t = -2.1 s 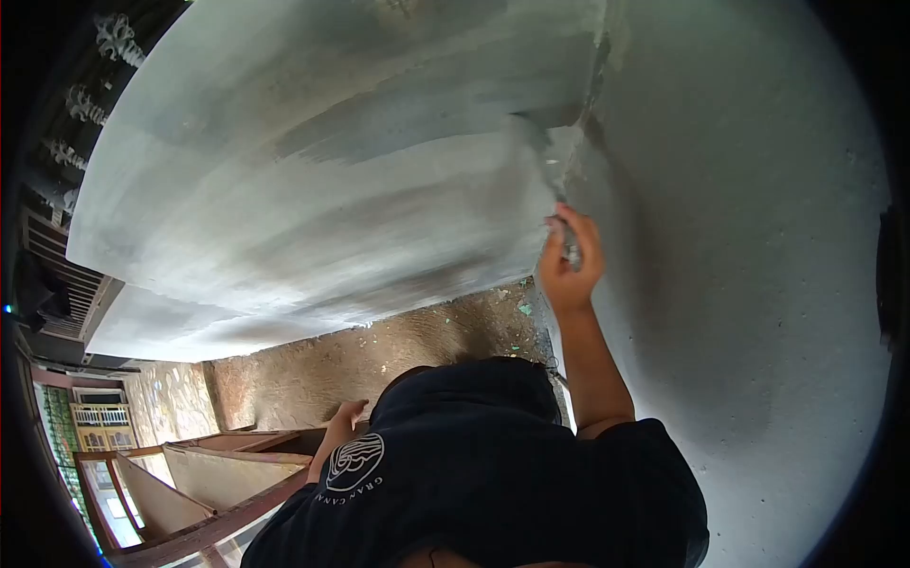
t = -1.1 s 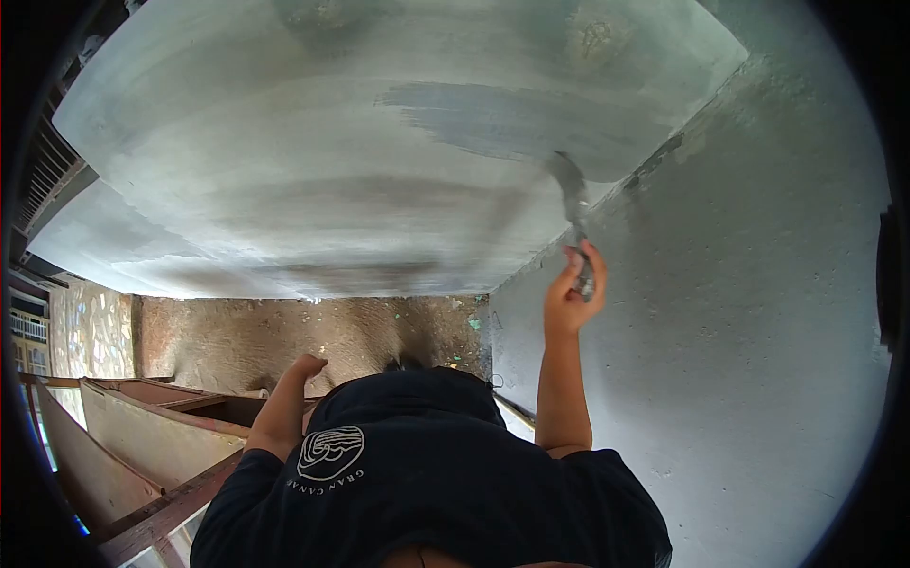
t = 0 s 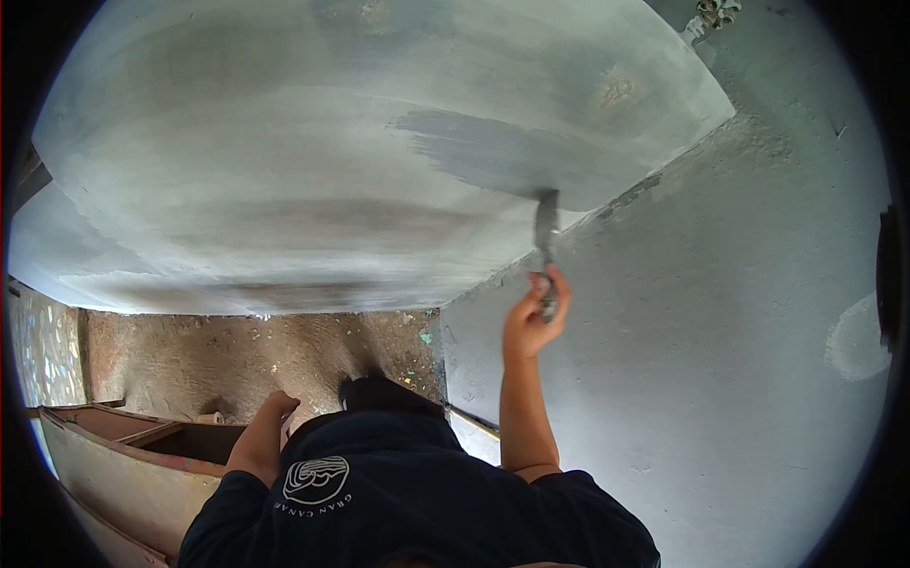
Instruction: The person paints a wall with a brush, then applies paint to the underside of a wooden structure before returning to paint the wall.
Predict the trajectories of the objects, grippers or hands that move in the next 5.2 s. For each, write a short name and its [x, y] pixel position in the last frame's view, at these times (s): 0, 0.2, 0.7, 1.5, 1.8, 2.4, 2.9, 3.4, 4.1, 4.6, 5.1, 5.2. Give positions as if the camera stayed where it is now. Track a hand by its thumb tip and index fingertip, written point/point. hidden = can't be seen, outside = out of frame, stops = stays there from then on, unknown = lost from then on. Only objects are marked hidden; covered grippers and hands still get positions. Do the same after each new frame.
gray paint-covered paintbrush: [547, 248] [443, 246] [591, 257] [554, 232] [517, 222] [521, 233] [501, 221] [481, 209] [518, 231] [469, 228] [448, 248] [432, 240]
left hand: [298, 401]/[286, 402] [302, 403]/[288, 401] [311, 369]/[296, 369] [307, 374]/[291, 376] [303, 382]/[294, 387] [300, 379]/[288, 379] [301, 379]/[288, 377] [299, 407]/[288, 410] [304, 390]/[296, 395] [300, 407]/[284, 417] [300, 388]/[286, 391] [296, 386]/[283, 388]
right hand: [540, 280]/[549, 270] [446, 295]/[450, 277] [578, 291]/[588, 280] [552, 284]/[563, 268] [504, 273]/[510, 256] [520, 293]/[533, 275] [501, 277]/[512, 261] [494, 262]/[504, 246] [544, 273]/[556, 262] [526, 251]/[516, 245] [474, 254]/[473, 260] [462, 266]/[466, 268]

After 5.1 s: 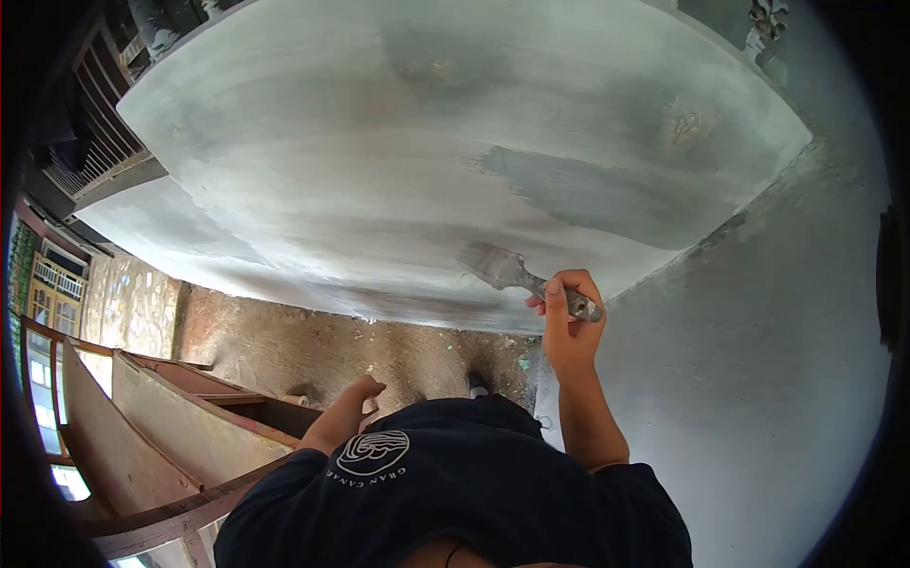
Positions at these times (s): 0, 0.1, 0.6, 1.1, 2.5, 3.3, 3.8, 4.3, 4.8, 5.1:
gray paint-covered paintbrush: [522, 277] [502, 269] [552, 267] [376, 233] [621, 245] [699, 281] [538, 266] [702, 281] [644, 266] [579, 242]
left hand: [387, 388]/[374, 388] [384, 385]/[371, 385] [383, 381]/[382, 381] [381, 379]/[380, 377] [384, 382]/[381, 383] [393, 375]/[380, 379] [401, 364]/[386, 365] [401, 374]/[383, 369] [403, 372]/[389, 373] [394, 376]/[380, 380]
right hand: [544, 285]/[543, 290] [526, 294]/[529, 296] [543, 311]/[549, 309] [391, 290]/[378, 282] [609, 280]/[615, 273] [689, 311]/[695, 307] [528, 325]/[544, 310] [684, 305]/[692, 301] [622, 304]/[643, 303] [550, 294]/[568, 282]

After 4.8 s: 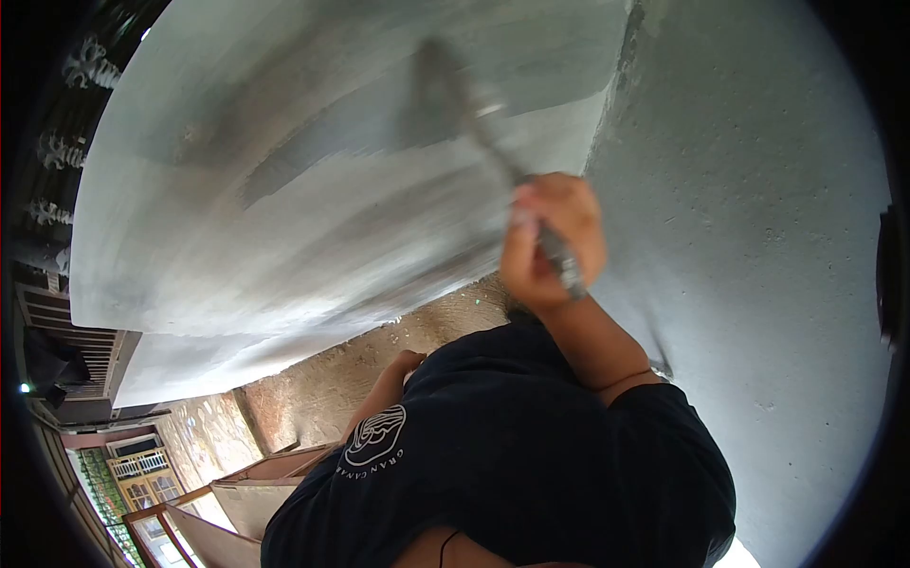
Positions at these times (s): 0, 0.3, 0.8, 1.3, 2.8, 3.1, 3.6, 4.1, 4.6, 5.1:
gray paint-covered paintbrush: [491, 145] [397, 175] [400, 174] [286, 245] [282, 254] [237, 309] [316, 253] [288, 265] [268, 295] [364, 236]
left hand: [429, 357]/[421, 364] [424, 365]/[415, 375] [420, 380]/[413, 391] [421, 390]/[413, 393] [419, 382]/[416, 381] [419, 385]/[415, 384] stops
right hand: [502, 206]/[514, 193] [413, 247]/[403, 229] [417, 233]/[400, 223] [321, 277]/[305, 280] [313, 283]/[309, 272] [275, 326]/[258, 328] [348, 293]/[329, 290] [326, 295]/[310, 294] [305, 321]/[279, 321] [391, 276]/[381, 272]

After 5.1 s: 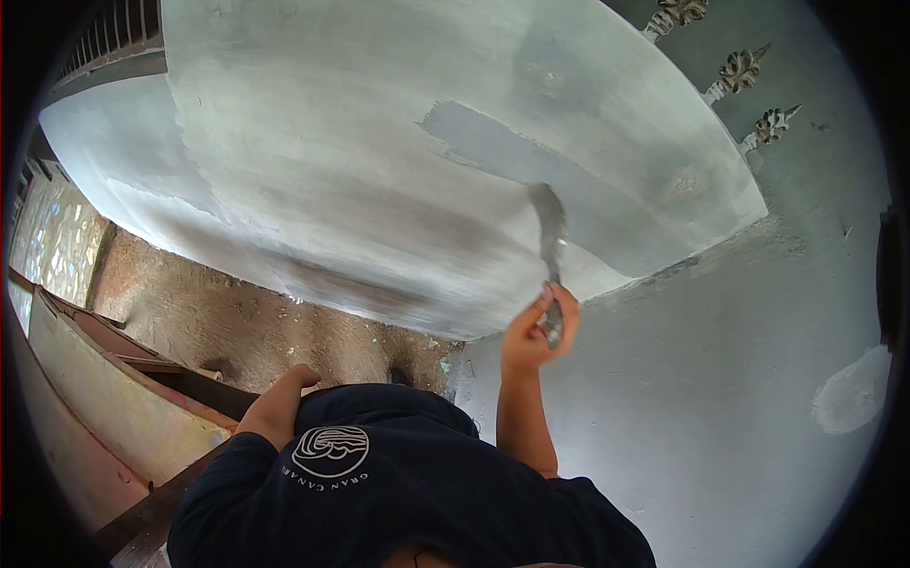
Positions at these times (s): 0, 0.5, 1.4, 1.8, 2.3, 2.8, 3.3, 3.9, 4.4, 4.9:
gray paint-covered paintbrush: [552, 256] [403, 202] [474, 208] [484, 206] [475, 231] [562, 264] [446, 220] [556, 259] [602, 284] [562, 262]
left hand: [318, 379]/[309, 377] [329, 374]/[319, 370] [322, 373]/[310, 369] [324, 371]/[311, 367] [322, 379]/[309, 374] [318, 377]/[305, 371] [318, 370]/[306, 372] [326, 370]/[314, 370] [330, 367]/[313, 370] [338, 354]/[320, 356]
right hand: [536, 289]/[543, 283] [407, 256]/[405, 240] [463, 253]/[474, 242] [479, 251]/[486, 241] [460, 279]/[465, 264] [553, 300]/[559, 295] [446, 280]/[450, 267] [532, 300]/[544, 290] [579, 322]/[592, 315] [549, 313]/[566, 299]

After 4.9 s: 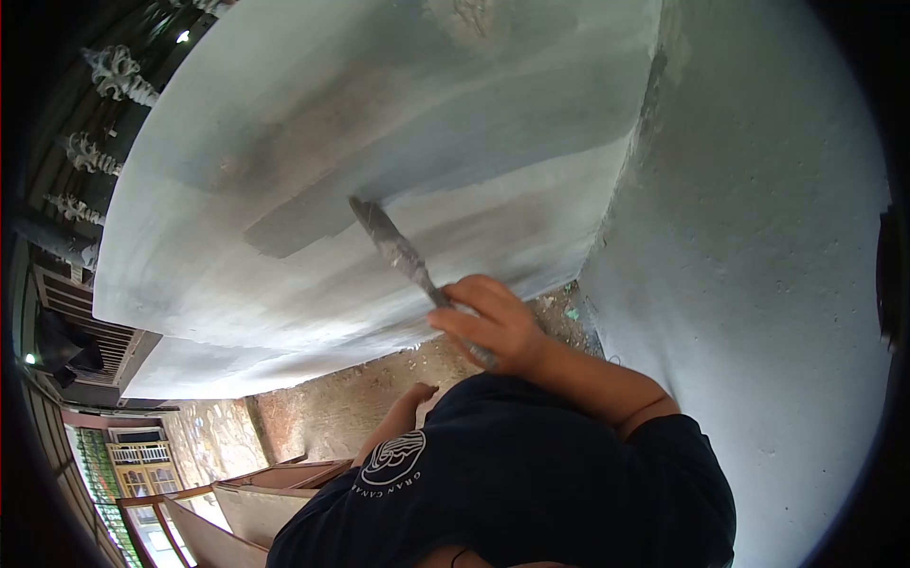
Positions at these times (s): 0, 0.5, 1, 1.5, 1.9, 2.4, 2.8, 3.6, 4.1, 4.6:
gray paint-covered paintbrush: [412, 270] [583, 186] [503, 208] [453, 260] [480, 223] [640, 176] [529, 234] [332, 302] [360, 294] [443, 275]
left hand: [441, 386]/[431, 395] [447, 393]/[432, 396] [439, 377]/[432, 387] [385, 377]/[375, 386] [389, 383]/[392, 389] [433, 418]/[430, 423] [452, 412]/[450, 423] [464, 435]/[457, 432] stops
right hand: [453, 325]/[434, 315] [583, 247]/[591, 231] [532, 272]/[533, 255] [483, 329]/[482, 305] [499, 289]/[504, 274] [680, 245]/[686, 224] [587, 260]/[581, 255] [365, 338]/[351, 334] [376, 338]/[366, 330] [457, 319]/[448, 314]

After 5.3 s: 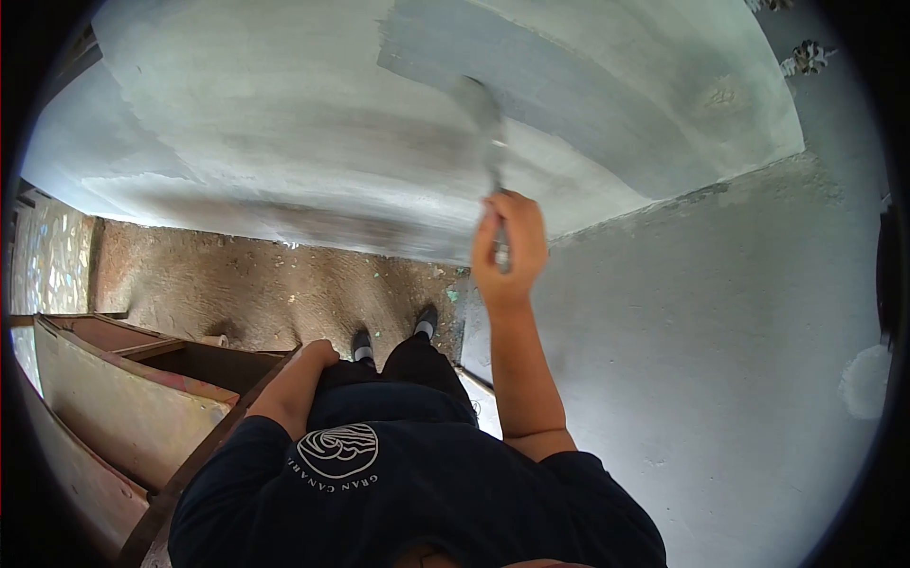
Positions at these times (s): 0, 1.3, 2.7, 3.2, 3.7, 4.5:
gray paint-covered paintbrush: [495, 159] [581, 191] [645, 228] [532, 174] [636, 239] [605, 219]
left hand: [334, 357]/[328, 351] [328, 328]/[317, 333] [343, 299]/[331, 307] [335, 299]/[323, 308] [322, 327]/[314, 339] [316, 342]/[305, 341]
right hand: [489, 211]/[492, 201] [562, 229]/[569, 220] [628, 263]/[637, 256] [525, 239]/[539, 227] [628, 265]/[627, 259] [582, 256]/[584, 250]

